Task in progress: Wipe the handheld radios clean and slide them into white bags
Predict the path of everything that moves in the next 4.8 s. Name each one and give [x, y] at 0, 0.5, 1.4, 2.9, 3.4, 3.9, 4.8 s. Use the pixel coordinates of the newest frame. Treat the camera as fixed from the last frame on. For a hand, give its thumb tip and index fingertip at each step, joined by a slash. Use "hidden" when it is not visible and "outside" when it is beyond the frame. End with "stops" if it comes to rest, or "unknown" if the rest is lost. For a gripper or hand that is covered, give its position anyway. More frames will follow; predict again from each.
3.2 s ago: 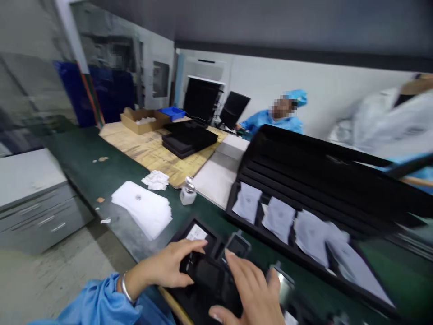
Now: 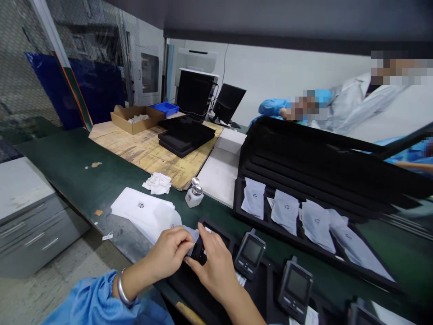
black handheld radio: [250, 253] [250, 253] [250, 253] hidden [184, 237] [189, 241] [212, 253]
white bag with recycling logo: [177, 233] [252, 264] [272, 288] [206, 254] stops
white bag with recycling logo: hidden hidden hidden [148, 216] [148, 218] [157, 223] [213, 257]
left hand: [190, 241]/[190, 250] [228, 241]/[222, 247] [253, 246]/[247, 248] [166, 217]/[166, 221] [165, 221]/[165, 226] [172, 234]/[173, 240] [215, 273]/[219, 231]
right hand: [189, 253]/[199, 223] [217, 279]/[239, 239] [226, 261]/[224, 256] unknown

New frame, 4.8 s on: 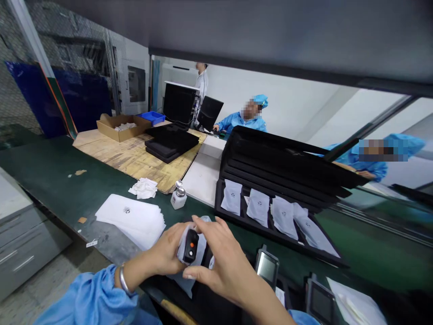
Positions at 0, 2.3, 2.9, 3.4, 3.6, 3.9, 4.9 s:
black handheld radio: [267, 268] [207, 252] [174, 245] [178, 259] [184, 259] [196, 261] hidden
white bag with recycling logo: [189, 246] [230, 255] stops
white bag with recycling logo: hidden [132, 222] [136, 227] [134, 238] [142, 239] [174, 251] outside
left hand: [194, 263]/[197, 225] [150, 224]/[150, 227] [152, 236]/[154, 241] [171, 255]/[170, 256] [176, 261]/[173, 260] [173, 268]/[183, 232] [312, 273]/[312, 278]
right hand: [185, 270]/[193, 220] [201, 261]/[210, 244] [174, 253]/[180, 237] [171, 260]/[177, 240] [177, 262]/[184, 241] [185, 269]/[189, 245] [302, 316]/[305, 278]

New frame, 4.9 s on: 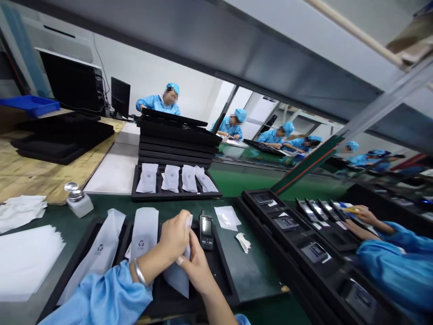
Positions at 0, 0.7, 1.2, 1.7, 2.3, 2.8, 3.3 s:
black handheld radio: [206, 231] [209, 238] [165, 242] [99, 247] [54, 260] [59, 257] [66, 263]
white bag with recycling logo: [179, 262] [158, 237] stops
white bag with recycling logo: hidden hidden outside [6, 270] outside [39, 259] [62, 262]
left hand: [188, 218]/[190, 221] [128, 240]/[132, 235] outside/[9, 271] [38, 252]/[35, 253] [33, 261]/[38, 265] [36, 266]/[39, 273] [61, 287]/[62, 238]
right hand: [179, 254]/[186, 224] [214, 219]/[199, 220] unknown

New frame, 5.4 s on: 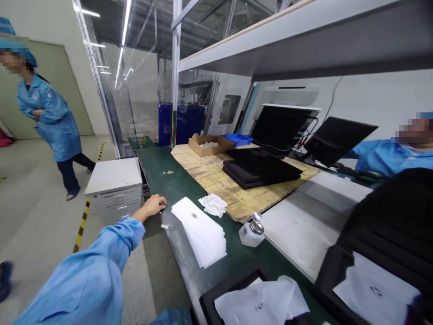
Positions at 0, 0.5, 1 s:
small white label sticker: [164, 226] [167, 223] [208, 275]
left hand: [167, 203]/[167, 199] [170, 224]/[170, 222] [214, 275]/[211, 267]

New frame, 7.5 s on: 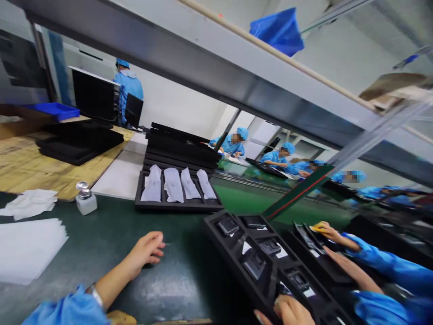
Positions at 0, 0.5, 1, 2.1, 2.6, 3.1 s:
black four-slot foam tray: [274, 266] [167, 283] [154, 266] stops
black handheld radio: [228, 226] [108, 259] [108, 256] [114, 240] stops
black handheld radio: [254, 264] [150, 280] [134, 268] [145, 244] stops
black handheld radio: [284, 293] [186, 281] [168, 277] [171, 267] [172, 240] [173, 248]
black handheld radio: hidden [226, 290] [204, 274] [204, 274] [204, 274] [200, 266]
left hand: [163, 233]/[163, 235] [83, 280]/[89, 260] [110, 268]/[108, 238] [143, 273]/[158, 259] [137, 269]/[151, 256] [130, 265]/[147, 250]
right hand: [259, 310]/[273, 312] outside [132, 273]/[139, 251] [168, 272]/[174, 253] [170, 243]/[181, 229] [201, 270]/[204, 253]

